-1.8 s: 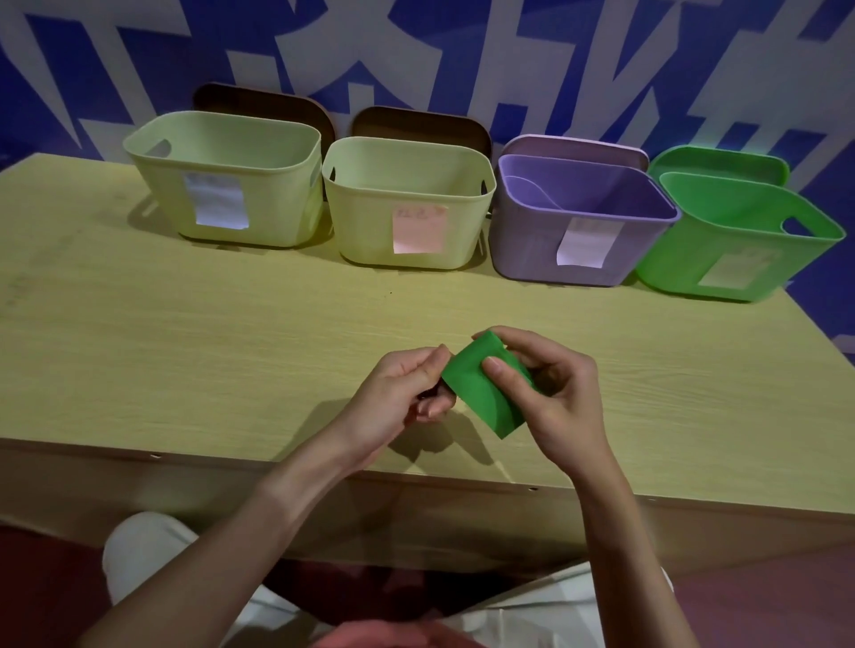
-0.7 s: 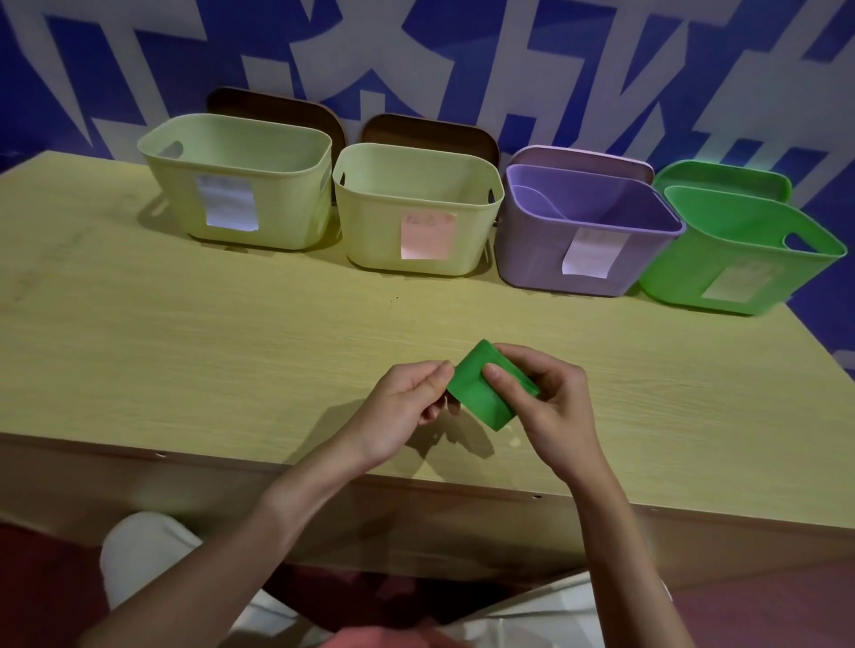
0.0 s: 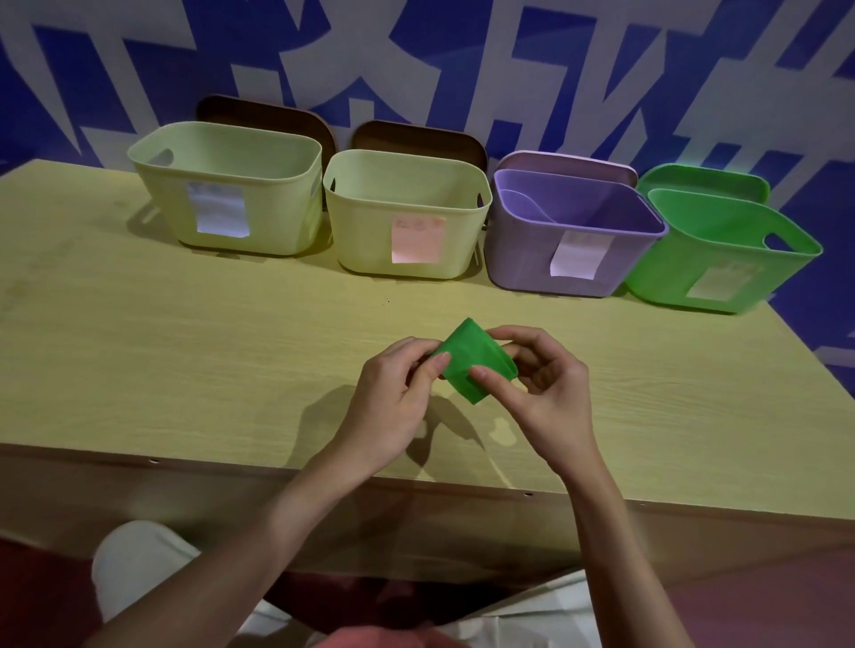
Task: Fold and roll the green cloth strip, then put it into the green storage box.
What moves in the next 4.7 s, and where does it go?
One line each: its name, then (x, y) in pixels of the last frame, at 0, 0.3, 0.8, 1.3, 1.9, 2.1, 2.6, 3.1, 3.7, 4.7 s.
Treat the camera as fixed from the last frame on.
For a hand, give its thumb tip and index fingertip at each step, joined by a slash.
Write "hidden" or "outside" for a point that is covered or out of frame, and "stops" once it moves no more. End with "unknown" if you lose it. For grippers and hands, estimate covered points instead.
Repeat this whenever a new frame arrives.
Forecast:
green cloth strip: (472, 359) (473, 352) (479, 356) (487, 362) (476, 349) (481, 354) (479, 352) (513, 330) (535, 277) (722, 173)
left hand: (441, 350)/(454, 341) (432, 339)/(456, 345) (443, 348)/(466, 368) (456, 350)/(469, 352) (457, 356)/(458, 341) (465, 366)/(472, 348) (470, 364)/(476, 344) (509, 347)/(499, 333) (529, 296)/(528, 273) (715, 188)/(713, 179)
right hand: (467, 371)/(485, 334) (483, 355)/(490, 353) (488, 349)/(493, 332) (490, 354)/(488, 336) (485, 347)/(495, 352) (487, 349)/(499, 354) (493, 352)/(495, 344) (524, 329)/(524, 321) (541, 282)/(544, 266) (771, 191)/(781, 193)

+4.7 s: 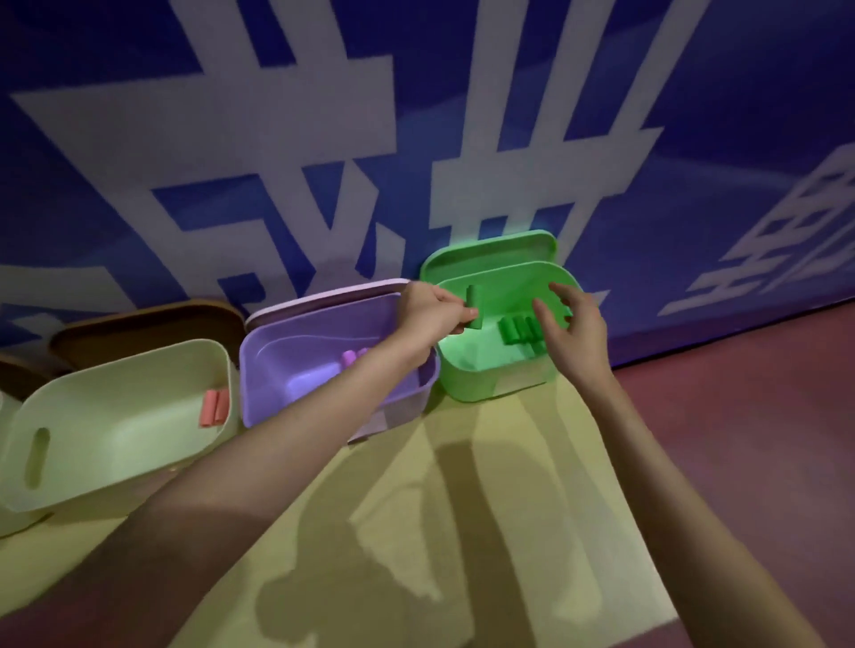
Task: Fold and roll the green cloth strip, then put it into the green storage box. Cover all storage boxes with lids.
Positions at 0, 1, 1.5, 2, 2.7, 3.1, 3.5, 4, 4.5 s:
green cloth strip: (474, 306) (513, 320) (510, 320) (510, 320) (510, 320) hidden hidden hidden hidden
green plastic lid: (489, 258) (489, 258) (489, 258) (502, 250) (529, 240) (526, 288) (520, 303) (516, 308) (513, 309)
left hand: (475, 317)/(469, 311) (524, 321)/(507, 323) (495, 270)/(492, 271) (454, 244)/(444, 242) (464, 246)/(468, 236) (472, 318)/(480, 309) (463, 357)/(482, 343) (469, 367)/(480, 352) (466, 366)/(475, 350)
right hand: (533, 303)/(550, 289) (554, 299)/(582, 272) (545, 279)/(570, 250) (540, 221)/(564, 215) (599, 206)/(599, 212) (599, 286)/(609, 295) (593, 303)/(610, 295) (584, 299)/(599, 293) (586, 307)/(593, 301)

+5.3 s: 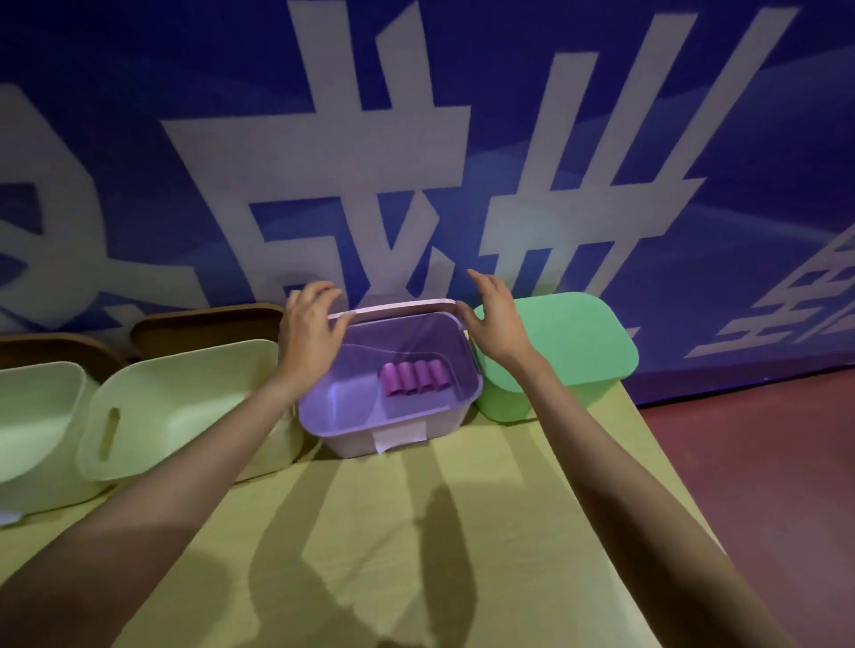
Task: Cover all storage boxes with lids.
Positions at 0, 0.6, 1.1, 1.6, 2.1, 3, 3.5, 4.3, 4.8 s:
light pink plastic lid: (397, 310) (359, 315) (339, 297) (349, 338) (366, 367) (367, 371) (366, 373) (379, 372) (377, 369)
left hand: (346, 313)/(336, 293) (328, 318)/(338, 313) (303, 291)/(311, 285) (317, 376)/(328, 369) (321, 422)/(338, 417) (328, 437)/(329, 422) (330, 438)/(329, 422) (306, 365)/(307, 337) (102, 311)/(103, 294)
right hand: (459, 301)/(471, 271) (405, 312)/(404, 305) (396, 278)/(390, 277) (403, 399)/(421, 343) (423, 411)/(424, 371) (395, 413)/(409, 373) (395, 409)/(402, 373) (384, 390)/(402, 360) (264, 324)/(285, 298)

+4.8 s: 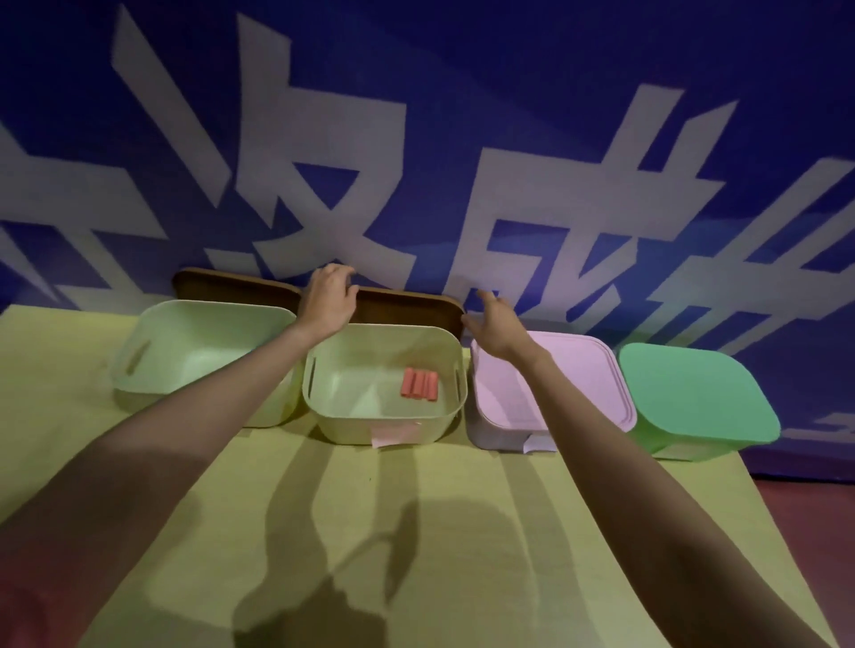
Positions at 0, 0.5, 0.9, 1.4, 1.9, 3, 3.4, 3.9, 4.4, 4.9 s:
brown plastic lid: (394, 310) (381, 311) (380, 304) (377, 350) (375, 363) (381, 362) (382, 361) (384, 363) stops
left hand: (355, 278)/(352, 264) (339, 298)/(344, 282) (332, 294)/(333, 279) (307, 377)/(317, 355) (312, 409)/(321, 389) (341, 371)/(325, 337) (344, 368)/(311, 341) (350, 370)/(320, 341) (354, 370)/(339, 334) (352, 352)/(327, 323)
right hand: (461, 316)/(474, 297) (433, 305)/(433, 305) (439, 290)/(439, 289) (425, 388)/(433, 359) (404, 414)/(403, 365) (427, 401)/(432, 387) (451, 379)/(452, 379) (454, 386)/(453, 388) (414, 373)/(427, 347) (395, 352)/(410, 327)

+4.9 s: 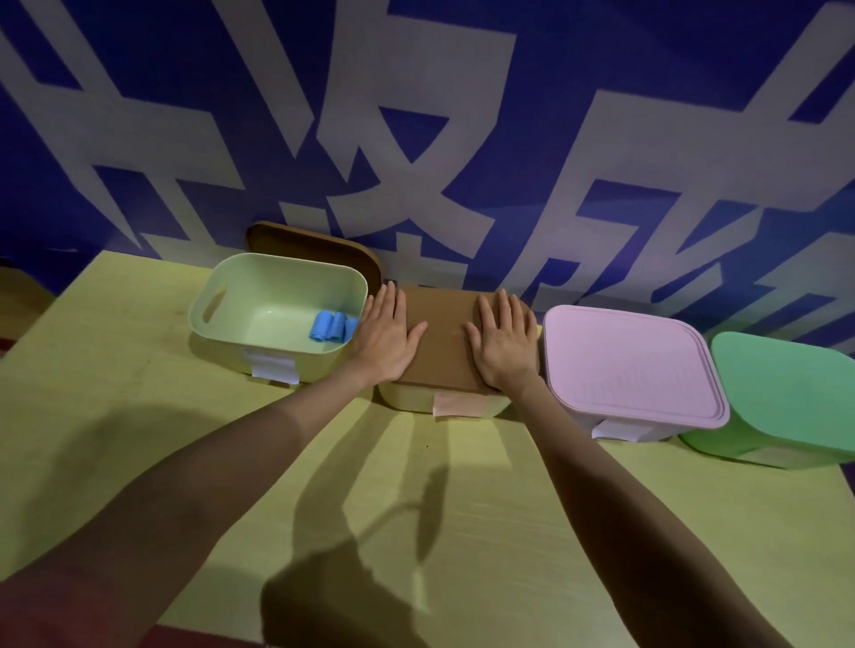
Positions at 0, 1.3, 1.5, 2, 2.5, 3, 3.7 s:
brown plastic lid: (449, 338) (467, 339) stops
brown plastic lid: (315, 250) (305, 245) (292, 234) (271, 282) (277, 301) stops
left hand: (423, 318)/(398, 286) (254, 215)/(256, 214) (230, 192)/(232, 187) (205, 279)/(198, 281) (208, 316)/(201, 301) (185, 311)/(202, 313) (189, 322)/(181, 311)
right hand: (468, 321)/(483, 297) (353, 250)/(360, 253) (346, 233)/(353, 238) (327, 318)/(339, 304) (310, 275)/(335, 247) (305, 290)/(333, 260) (302, 287)/(330, 259)

